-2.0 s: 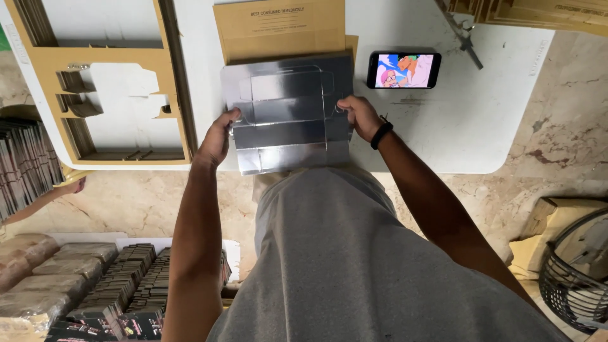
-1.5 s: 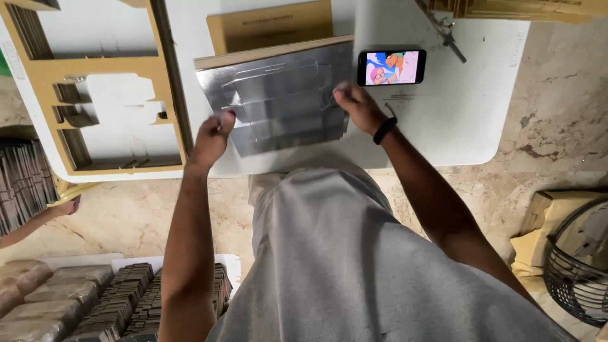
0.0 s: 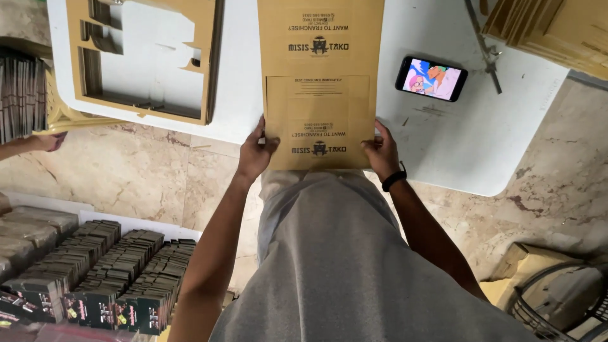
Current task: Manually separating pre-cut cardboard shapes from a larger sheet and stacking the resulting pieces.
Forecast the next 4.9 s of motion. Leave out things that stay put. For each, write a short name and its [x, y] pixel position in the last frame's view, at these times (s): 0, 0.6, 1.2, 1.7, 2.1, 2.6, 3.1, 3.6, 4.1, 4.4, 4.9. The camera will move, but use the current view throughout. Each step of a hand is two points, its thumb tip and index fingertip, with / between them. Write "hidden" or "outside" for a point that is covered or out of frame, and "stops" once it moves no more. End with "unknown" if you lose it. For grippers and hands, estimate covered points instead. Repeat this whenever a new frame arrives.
left hand: [277, 140]/[262, 116] [271, 123]/[270, 127] [280, 123]/[274, 132] [272, 125]/[269, 127] [271, 119]/[268, 124] [272, 121]/[265, 125] [271, 114]/[268, 121] [271, 126]/[267, 119] [274, 139]/[267, 139] [265, 121]/[261, 125] [272, 122]/[268, 126]
right hand: [363, 143]/[376, 122] [361, 170]/[360, 131] [265, 106]/[280, 119] [275, 101]/[285, 118] [270, 106]/[281, 120] [276, 96]/[282, 114] [285, 124]/[293, 140] [356, 133]/[374, 133] [348, 141]/[362, 135] [345, 133]/[352, 127] [261, 125]/[280, 137]

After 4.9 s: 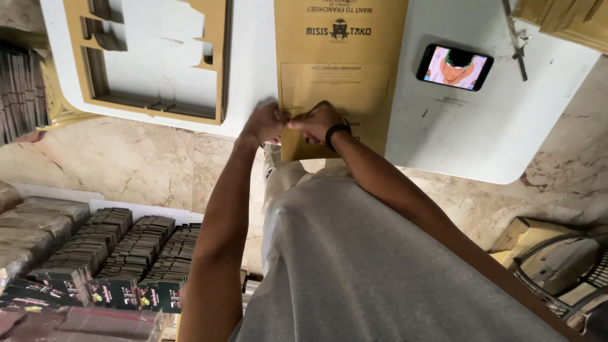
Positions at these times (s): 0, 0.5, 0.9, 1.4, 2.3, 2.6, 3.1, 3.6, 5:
stack of large printed die-cut cardboard sheets: [338, 64] [336, 61] [337, 59] [336, 60] [333, 60] [334, 54] [320, 50] [319, 56] [330, 50]
left hand: [293, 118]/[287, 121] [290, 120]/[282, 113] [291, 137]/[285, 140] [292, 123]/[281, 127] [297, 126]/[288, 124] [297, 115]/[282, 121] [277, 136]/[258, 97] [329, 136]/[370, 99] [344, 104]/[360, 80]
right hand: [283, 124]/[304, 135] [291, 114]/[300, 129] [310, 131]/[311, 138] [305, 133]/[310, 136] [306, 130]/[310, 135] [303, 127]/[306, 132] [364, 156]/[367, 166] [354, 153]/[345, 151] [355, 124]/[361, 138]

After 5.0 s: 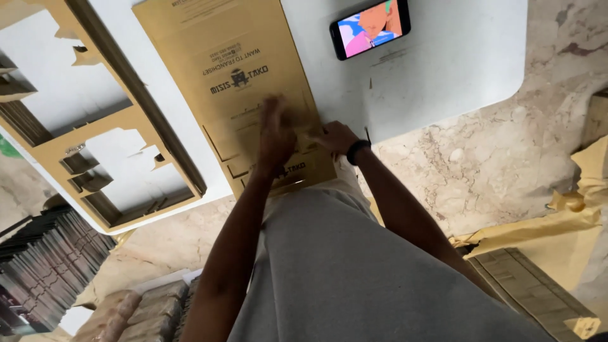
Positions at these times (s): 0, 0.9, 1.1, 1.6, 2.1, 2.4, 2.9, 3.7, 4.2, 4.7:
left hand: [284, 129]/[285, 101] [312, 134]/[275, 97] [306, 131]/[271, 93] [317, 135]/[270, 95] [310, 132]/[275, 92] [313, 133]/[274, 93] [248, 158]/[216, 144] [252, 164]/[249, 167] [239, 165]/[242, 165] [244, 166]/[244, 167]
right hand: [308, 136]/[324, 144] [311, 129]/[322, 137] [315, 127]/[324, 135] [312, 134]/[321, 141] [309, 118]/[315, 133] [319, 110]/[317, 130] [319, 115]/[322, 118] [234, 156]/[252, 162] [244, 161]/[256, 170] [249, 158]/[255, 162]

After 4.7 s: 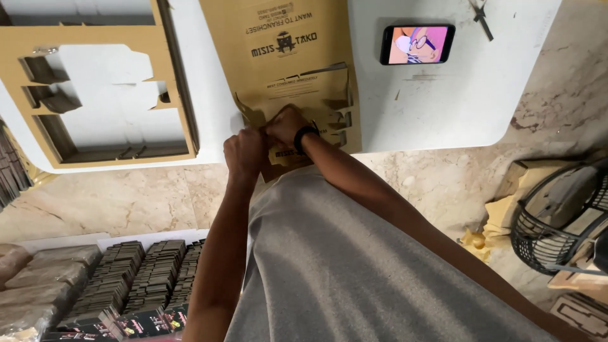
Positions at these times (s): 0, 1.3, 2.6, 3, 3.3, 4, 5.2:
left hand: [252, 139]/[251, 140] [259, 137]/[255, 142] [263, 120]/[252, 134] [269, 139]/[262, 145] [257, 131]/[252, 141] [270, 141]/[260, 139] [261, 135]/[245, 131]
right hand: [265, 132]/[272, 138] [272, 129]/[278, 138] [266, 118]/[277, 134] [262, 121]/[273, 127] [260, 132]/[278, 141] [268, 136]/[281, 143] [270, 140]/[276, 146]

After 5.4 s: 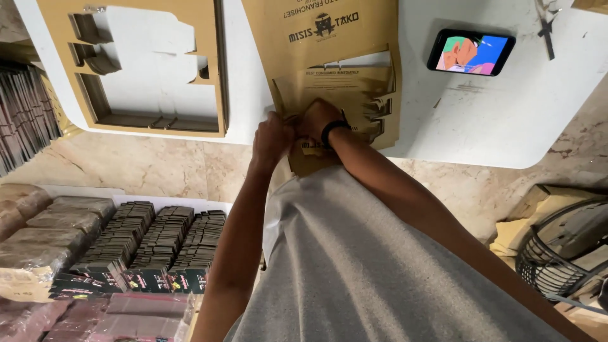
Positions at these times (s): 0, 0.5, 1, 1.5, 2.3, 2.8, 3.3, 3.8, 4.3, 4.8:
left hand: [285, 129]/[277, 124] [296, 124]/[287, 125] [289, 129]/[284, 126] [290, 118]/[282, 118] [295, 117]/[290, 124] [287, 117]/[286, 127] [280, 116]/[281, 118] [293, 123]/[288, 129] [285, 119]/[282, 122] [287, 120]/[286, 128]
right hand: [296, 131]/[306, 140] [300, 125]/[306, 138] [296, 123]/[301, 132] [300, 119]/[310, 135] [292, 110]/[308, 127] [288, 109]/[303, 127] [293, 119]/[306, 134] [303, 124]/[308, 134] [300, 133]/[307, 141] [307, 127]/[306, 134]

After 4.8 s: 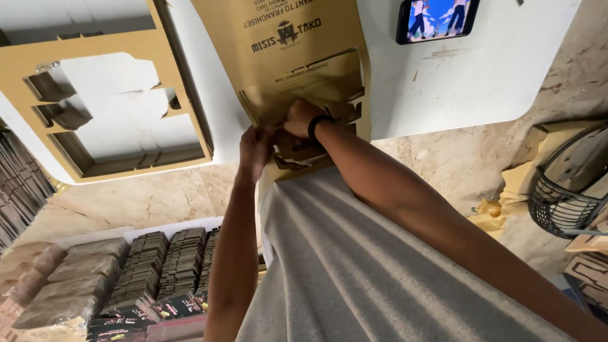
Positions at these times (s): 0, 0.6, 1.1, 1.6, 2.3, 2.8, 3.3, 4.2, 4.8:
stack of large printed die-cut cardboard sheets: [294, 61] [294, 59] [290, 56] [289, 58] [304, 50] [307, 51] [308, 51] [308, 44] [308, 44]
bunch of cut-out cardboard box blanks: hidden hidden hidden hidden [311, 102] [314, 111] [315, 117] [232, 240] [418, 181]
left hand: [269, 124]/[270, 132] [267, 124]/[267, 128] [270, 127]/[270, 133] [269, 128]/[271, 132] [268, 113]/[267, 111] [246, 123]/[258, 122] [301, 146]/[302, 146] [223, 307]/[211, 290] [371, 185]/[373, 191]
right hand: [291, 126]/[291, 133] [284, 126]/[290, 127] [282, 126]/[284, 127] [281, 130]/[288, 135] [278, 135]/[290, 133] [328, 150]/[325, 142] [334, 110]/[343, 108] [345, 148]/[336, 131] [451, 158]/[438, 141]

